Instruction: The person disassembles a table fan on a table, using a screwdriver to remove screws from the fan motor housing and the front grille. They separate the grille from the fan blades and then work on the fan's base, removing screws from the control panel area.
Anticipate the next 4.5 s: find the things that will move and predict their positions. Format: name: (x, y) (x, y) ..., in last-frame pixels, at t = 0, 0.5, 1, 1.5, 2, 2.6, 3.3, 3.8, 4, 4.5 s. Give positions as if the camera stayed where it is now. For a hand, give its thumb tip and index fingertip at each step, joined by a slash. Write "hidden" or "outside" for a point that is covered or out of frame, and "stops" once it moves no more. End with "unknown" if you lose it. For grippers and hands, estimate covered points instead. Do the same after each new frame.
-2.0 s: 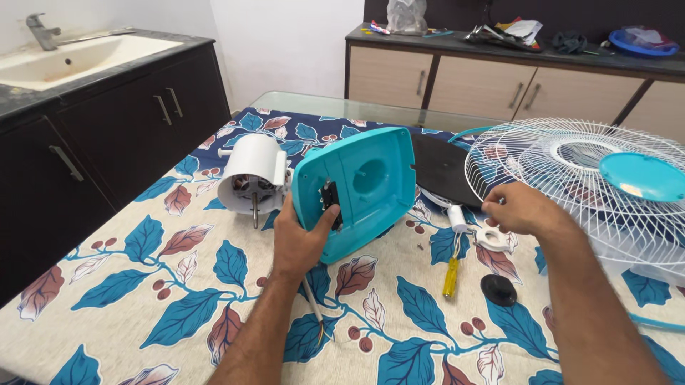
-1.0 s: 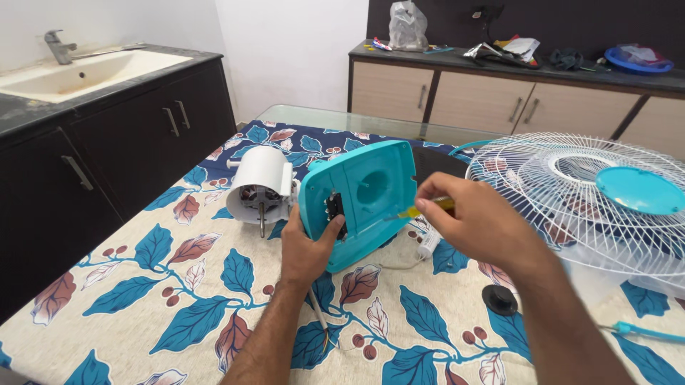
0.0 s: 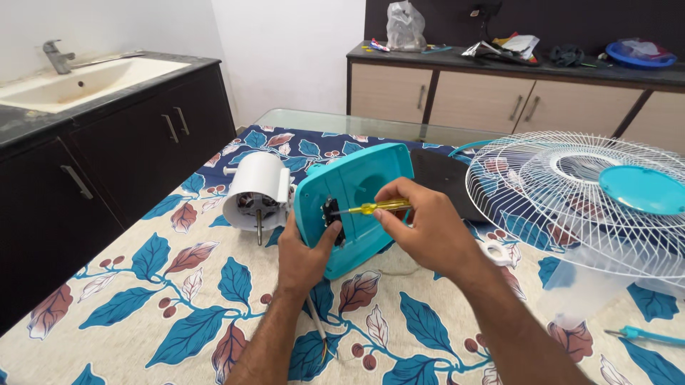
yellow-handled screwdriver: (377, 207) (369, 205) (370, 209) (367, 212) (366, 210) (363, 210) (363, 210) (370, 208) (370, 213) (368, 207)
right hand: (376, 214)/(380, 201) (371, 212)/(376, 199) (372, 212)/(385, 212) (362, 216)/(378, 204) (371, 211)/(386, 219) (366, 211)/(381, 213) (371, 208)/(385, 221) (367, 210)/(378, 203) (374, 211)/(386, 214) (367, 209)/(378, 209)

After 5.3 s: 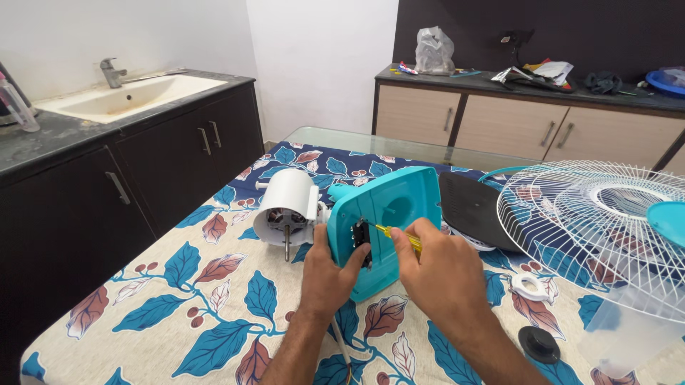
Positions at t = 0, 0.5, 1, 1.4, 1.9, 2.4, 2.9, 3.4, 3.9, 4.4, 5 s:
teal fan base with white motor housing: (384, 229) (383, 224) (381, 225) (378, 229) (380, 230) (376, 231) (371, 234) stops
yellow-handled screwdriver: (394, 234) (389, 231) (381, 228) (490, 226) (469, 289) (471, 278) (493, 267) (468, 282) (474, 283) (480, 280) (497, 270)
white cylindrical capacitor with wires: hidden hidden hidden (457, 280) (457, 280) (453, 268) (466, 267) (462, 272) (471, 271) (481, 270) (479, 252)
left hand: (366, 247)/(340, 239) (365, 247)/(337, 232) (366, 248)/(339, 229) (359, 247)/(334, 227) (362, 250)/(342, 226) (353, 243)/(326, 223) (451, 302)/(450, 282) (433, 278)/(430, 267) (414, 295)/(415, 288) (443, 322)/(461, 304) (380, 200)/(363, 172)
right hand: (392, 233)/(407, 242) (389, 243)/(396, 230) (384, 229)/(392, 238) (480, 238)/(481, 229) (458, 289)/(457, 275) (464, 280)/(462, 256) (483, 258)/(479, 254) (474, 287)/(461, 264) (475, 290)/(479, 266) (464, 279)/(487, 262) (482, 263)/(491, 254)

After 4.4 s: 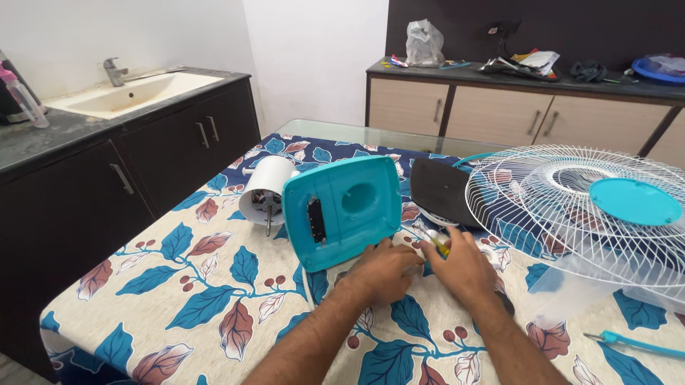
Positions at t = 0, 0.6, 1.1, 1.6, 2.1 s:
teal fan base with white motor housing: (344, 211) (346, 211) (359, 235) (359, 241) (359, 242)
yellow-handled screwdriver: (440, 247) (454, 238) (477, 231) (412, 239) (400, 241)
white cylindrical capacitor with wires: (439, 237) (438, 222) (448, 206) (388, 222) (385, 228)
left hand: (404, 281)/(420, 267) (345, 176)/(330, 153) (345, 190)/(340, 186) (372, 213)/(371, 179) (383, 223)/(388, 206)
right hand: (425, 246)/(447, 231) (440, 232)/(450, 224) (451, 220)/(452, 205) (386, 233)/(386, 215) (376, 235)/(382, 219)

